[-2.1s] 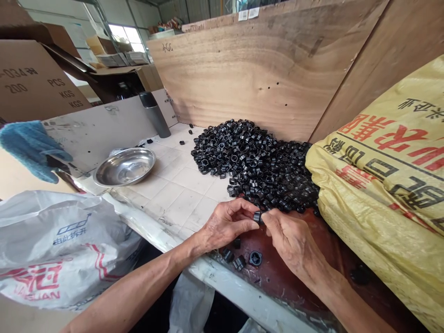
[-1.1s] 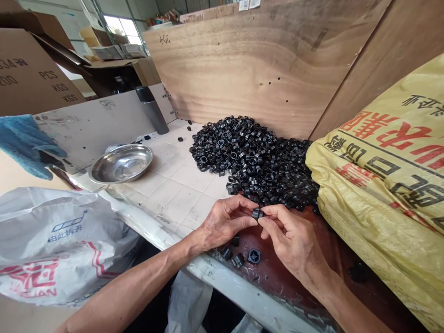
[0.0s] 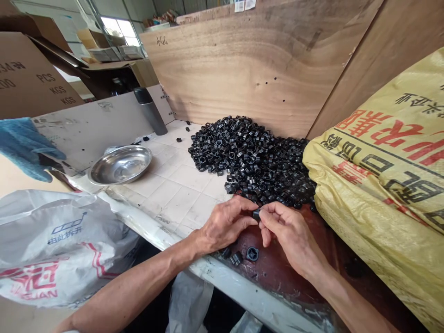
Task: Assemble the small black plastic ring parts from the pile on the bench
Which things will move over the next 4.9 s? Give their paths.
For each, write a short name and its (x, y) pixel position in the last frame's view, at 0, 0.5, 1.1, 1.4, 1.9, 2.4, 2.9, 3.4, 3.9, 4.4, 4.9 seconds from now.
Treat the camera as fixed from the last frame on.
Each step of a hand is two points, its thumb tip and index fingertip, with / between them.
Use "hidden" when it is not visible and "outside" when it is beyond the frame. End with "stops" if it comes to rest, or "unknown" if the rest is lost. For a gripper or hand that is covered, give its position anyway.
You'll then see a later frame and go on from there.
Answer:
small black plastic insert: hidden hidden hidden hidden hidden hidden hidden hidden (267, 217) (263, 211) (264, 207)
small black plastic piece: hidden hidden hidden hidden hidden (277, 218) (263, 229) (260, 228) (258, 226) stops
left hand: (258, 222)/(256, 210) (258, 221)/(257, 209) (258, 218)/(257, 208) (254, 223)/(261, 211) (258, 227)/(245, 234) (250, 220)/(255, 216) (249, 219)/(255, 216) (254, 212)/(258, 207) (249, 210)/(252, 211) (254, 218)/(254, 203) (261, 216)/(258, 205)
right hand: (261, 209)/(262, 221) (261, 210)/(261, 221) (262, 214)/(261, 214) (259, 210)/(262, 222) (286, 215)/(292, 218) (280, 222)/(273, 215) (263, 233)/(258, 229) (274, 214)/(269, 209) (264, 220)/(262, 215) (261, 215)/(261, 210) (262, 211)/(265, 206)

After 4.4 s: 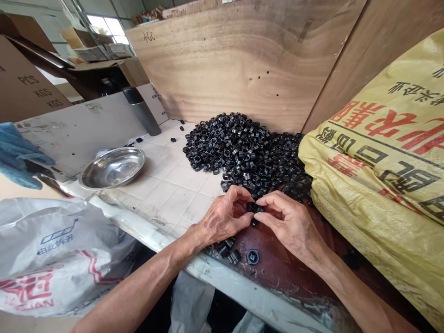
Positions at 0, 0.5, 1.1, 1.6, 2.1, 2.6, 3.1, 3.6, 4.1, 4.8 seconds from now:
black plastic ring part: (250, 206) (254, 205) (255, 205) (255, 205) (255, 203) (258, 208) (260, 210) (259, 206) (258, 207) (258, 203)
left hand: (250, 216)/(250, 200) (257, 214)/(254, 203) (257, 214)/(256, 203) (260, 212)/(255, 201) (259, 212)/(256, 202) (259, 219)/(260, 208) (263, 217)/(261, 208) (260, 208)/(257, 202) (262, 213)/(259, 205) (260, 206)/(257, 204)
right hand: (258, 213)/(258, 208) (259, 208)/(261, 203) (264, 207)/(257, 204) (264, 209)/(261, 198) (263, 207)/(259, 204) (263, 206)/(261, 205) (269, 205)/(264, 208) (266, 204)/(264, 206) (265, 203)/(270, 224) (262, 208)/(261, 208)

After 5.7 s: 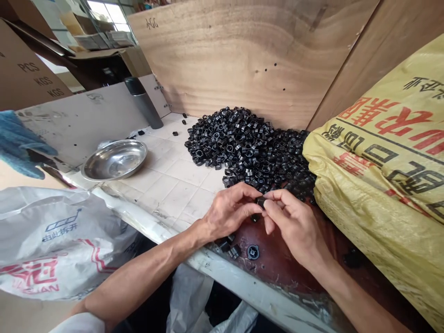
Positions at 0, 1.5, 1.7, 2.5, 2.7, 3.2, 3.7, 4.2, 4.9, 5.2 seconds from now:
black plastic ring part: (260, 202) (245, 219) (242, 229) hidden hidden hidden hidden hidden hidden hidden
black plastic ring part: hidden hidden hidden (251, 204) (249, 205) (257, 203) (258, 203) (258, 204) (258, 201) (258, 213)
left hand: (264, 210)/(261, 200) (244, 227)/(244, 218) (237, 236)/(245, 225) (248, 209)/(251, 208) (250, 211)/(251, 199) (258, 211)/(256, 199) (257, 212)/(262, 201) (258, 210)/(260, 199) (254, 206)/(258, 197) (251, 217)/(261, 210)
right hand: (267, 201)/(264, 208) (249, 222)/(248, 223) (248, 223)/(249, 231) (262, 207)/(256, 201) (259, 208)/(257, 202) (263, 204)/(260, 200) (264, 203)/(262, 198) (265, 205)/(262, 208) (260, 209)/(265, 214) (267, 199)/(273, 220)

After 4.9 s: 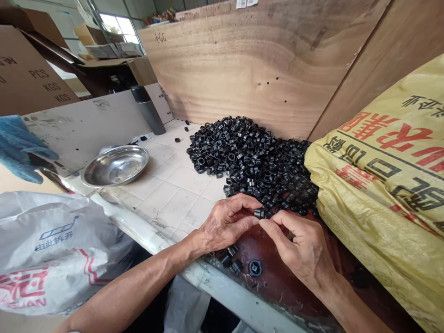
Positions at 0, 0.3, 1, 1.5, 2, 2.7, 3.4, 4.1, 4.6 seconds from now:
black plastic ring part: (260, 213) (260, 226) (231, 239) hidden hidden hidden hidden hidden hidden
black plastic ring part: hidden hidden (244, 206) (246, 216) (249, 217) (252, 221) stops
small black plastic insert: hidden hidden (271, 221) (260, 220) (256, 219) hidden hidden hidden hidden
left hand: (258, 219)/(262, 210) (255, 230)/(264, 224) (244, 210)/(245, 203) (243, 223)/(251, 212) (250, 225)/(250, 212) (252, 230)/(256, 219) (252, 232)/(257, 219) (251, 229)/(257, 216) (252, 234)/(258, 219)
right hand: (264, 222)/(269, 227) (270, 212)/(276, 234) (275, 223)/(269, 220) (261, 224)/(263, 224) (261, 222)/(256, 218) (258, 221)/(259, 231) (260, 219)/(265, 240) (258, 223)/(258, 221) (261, 221)/(260, 216)

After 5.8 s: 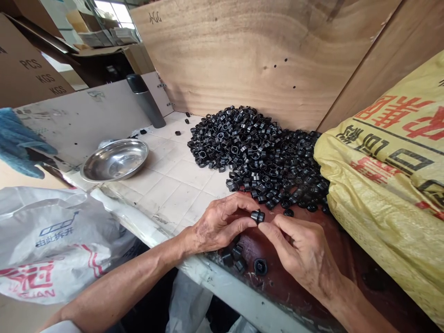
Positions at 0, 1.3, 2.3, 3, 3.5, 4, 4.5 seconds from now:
black plastic ring part: (257, 216) (242, 227) (219, 224) hidden hidden hidden hidden
black plastic ring part: hidden hidden hidden hidden (264, 220) (268, 206) (270, 207)
small black plastic insert: hidden hidden hidden hidden (282, 209) (275, 206) (275, 202)
left hand: (253, 225)/(258, 212) (240, 236)/(246, 225) (227, 224)/(228, 222) (261, 210)/(265, 210) (261, 225)/(266, 211) (272, 213)/(270, 201) (274, 216)/(272, 203)
right hand: (264, 225)/(272, 240) (255, 235)/(258, 232) (293, 218)/(290, 215) (283, 216)/(275, 218) (284, 214)/(280, 208) (276, 211)/(276, 204) (277, 210)/(277, 201)

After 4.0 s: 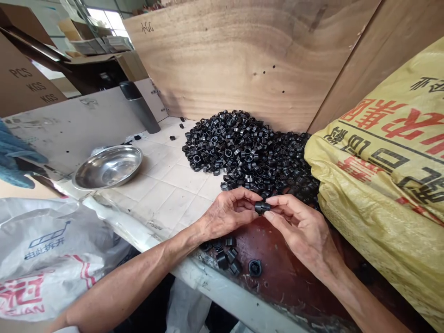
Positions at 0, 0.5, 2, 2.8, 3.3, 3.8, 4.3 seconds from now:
left hand: (264, 214)/(262, 202) (265, 217)/(264, 205) (267, 219)/(264, 206) (267, 218)/(265, 207) (266, 216)/(266, 204) (268, 219)/(267, 207) (267, 223)/(266, 209)
right hand: (268, 212)/(268, 205) (269, 211)/(269, 203) (269, 214)/(268, 211) (271, 211)/(268, 213) (270, 212)/(267, 212) (270, 208)/(270, 213) (269, 208)/(270, 219)

